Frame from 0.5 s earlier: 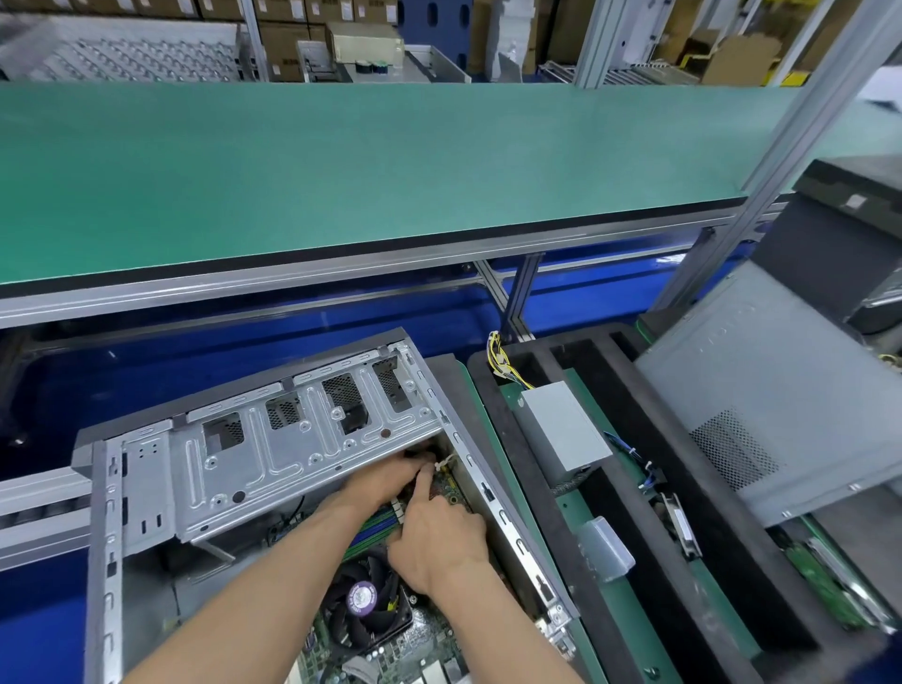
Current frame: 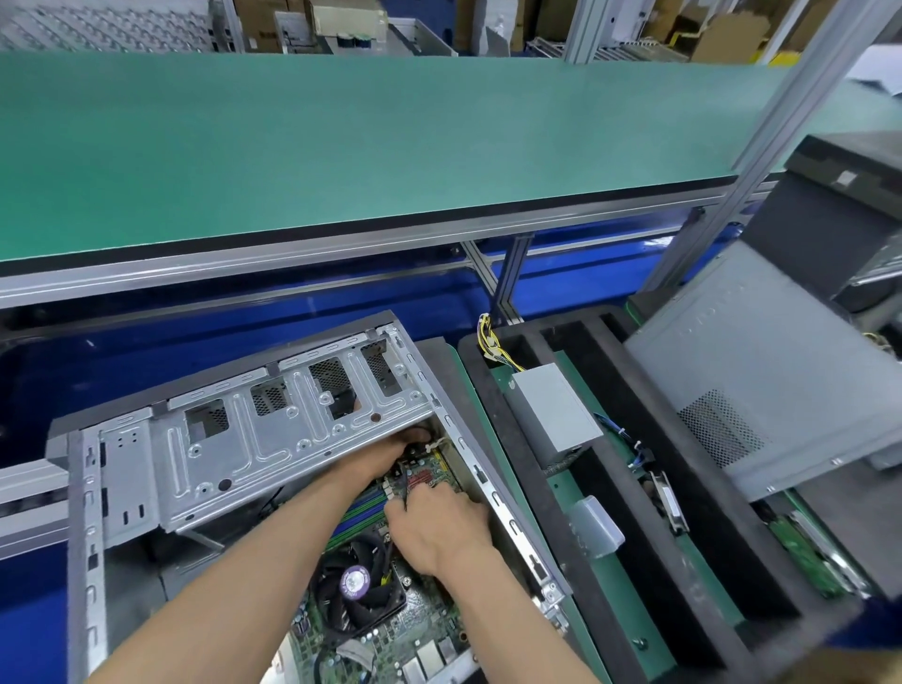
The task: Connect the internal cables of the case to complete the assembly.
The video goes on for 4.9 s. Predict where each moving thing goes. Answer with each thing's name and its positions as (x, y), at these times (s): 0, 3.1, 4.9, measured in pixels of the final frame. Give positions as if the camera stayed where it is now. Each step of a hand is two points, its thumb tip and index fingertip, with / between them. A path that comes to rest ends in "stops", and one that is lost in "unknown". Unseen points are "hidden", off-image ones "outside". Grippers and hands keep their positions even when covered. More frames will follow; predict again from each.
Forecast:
right hand: (397, 493)/(415, 514) (419, 492)/(437, 443) (421, 496)/(422, 503)

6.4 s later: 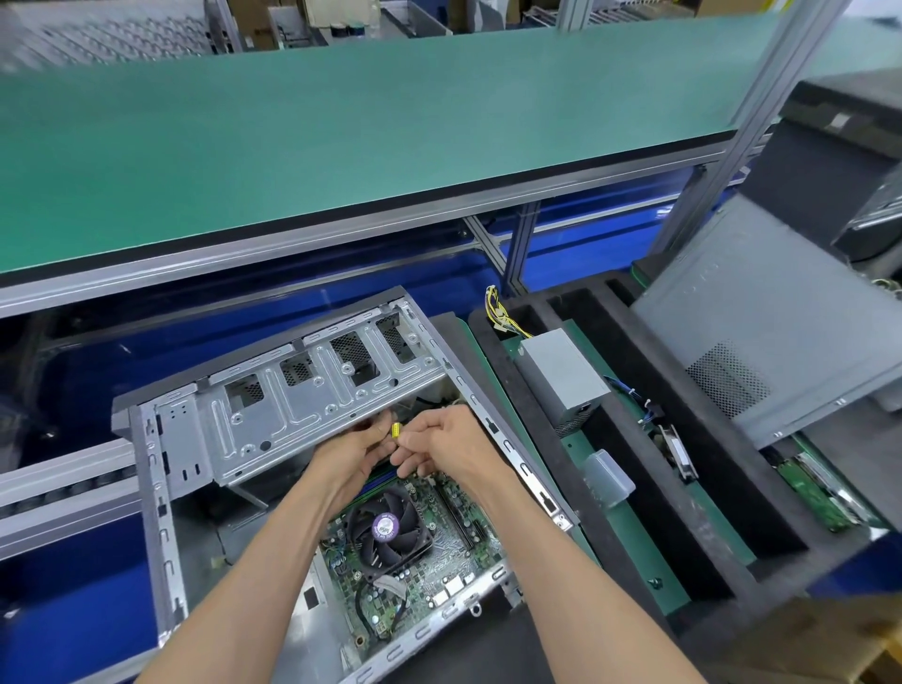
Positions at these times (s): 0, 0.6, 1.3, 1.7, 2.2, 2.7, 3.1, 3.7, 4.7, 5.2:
black cable with yellow connector: (396, 429) (420, 423) (434, 417) (436, 406) (437, 408) (434, 409) (434, 407) (433, 408) (437, 412) (440, 411)
left hand: (390, 419)/(394, 416) (413, 434)/(412, 420) (452, 424)/(439, 425) (449, 402)/(447, 413) (456, 408)/(445, 403) (454, 412)/(440, 411) (458, 411)/(448, 407) (456, 412)/(445, 405) stops
right hand: (405, 440)/(398, 448) (431, 431)/(417, 443) (438, 475)/(440, 495) (437, 476)/(442, 494) (436, 477)/(442, 492) stops

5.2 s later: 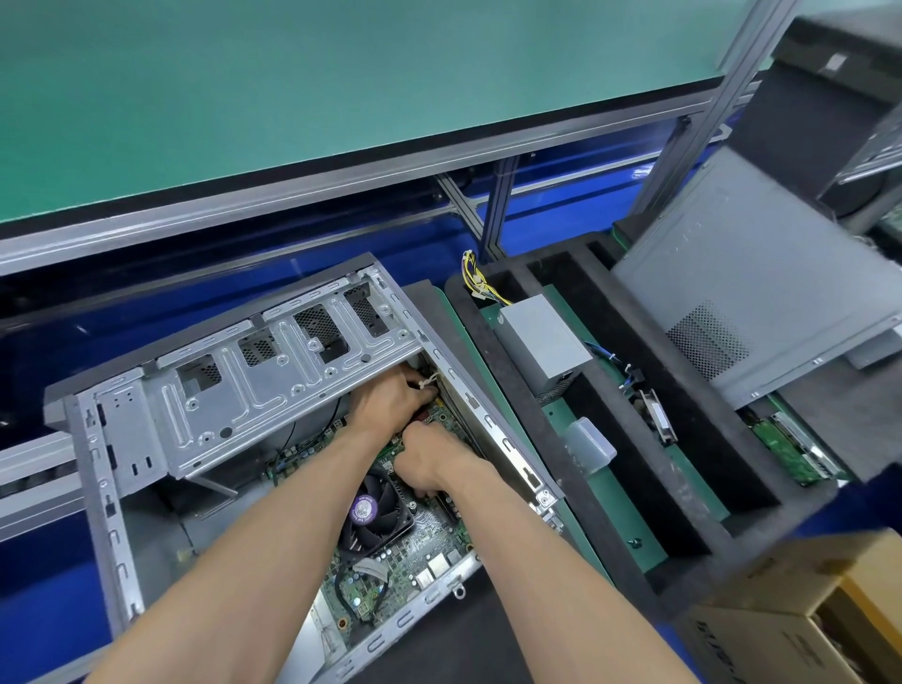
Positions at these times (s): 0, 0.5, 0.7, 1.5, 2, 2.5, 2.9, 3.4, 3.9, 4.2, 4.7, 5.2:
black cable with orange connector: hidden hidden hidden hidden hidden hidden hidden hidden (447, 429) (437, 422) (411, 423) (384, 424)
left hand: (432, 386)/(420, 374) (413, 394)/(427, 380) (439, 384)/(424, 374) (435, 388)/(417, 376) (439, 385)/(423, 377) (435, 387)/(419, 377) (435, 388)/(421, 377) (427, 400)/(433, 409) (451, 414)/(438, 425) (440, 412)/(432, 422) (413, 418)/(406, 422) (370, 440)/(375, 463)
right hand: (413, 455)/(417, 465) (413, 459)/(419, 465) (412, 458)/(417, 464) (410, 458)/(413, 457) (407, 457)/(412, 454) (408, 460)/(414, 459) (407, 459)/(411, 455) (408, 461)/(410, 454) (405, 460)/(403, 442) (410, 488)/(401, 482) (376, 452)/(365, 462) (387, 412)/(394, 451)

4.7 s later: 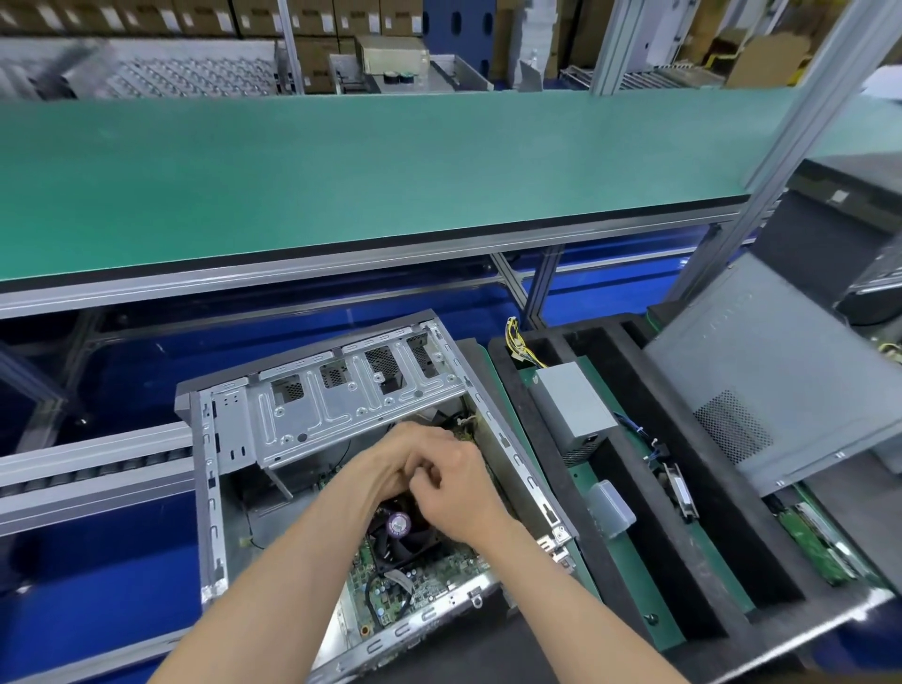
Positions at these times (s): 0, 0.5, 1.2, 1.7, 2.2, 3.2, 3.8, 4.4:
black cable with orange connector: (449, 455) (427, 452) (405, 476) (421, 465) (421, 464) (416, 453) (404, 436) (404, 438)
left hand: (452, 450)/(447, 451) (414, 464)/(416, 484) (414, 475)/(402, 468) (424, 478)/(427, 454) (422, 476)/(427, 452) (419, 468)/(418, 445) (399, 446)/(399, 423) (396, 468)/(407, 465)
right hand: (421, 469)/(412, 476) (431, 441)/(432, 478) (464, 464)/(452, 459) (425, 470)/(421, 472) (417, 468)/(408, 469) (415, 485)/(415, 474) (409, 472)/(426, 469) (419, 451)/(425, 450)

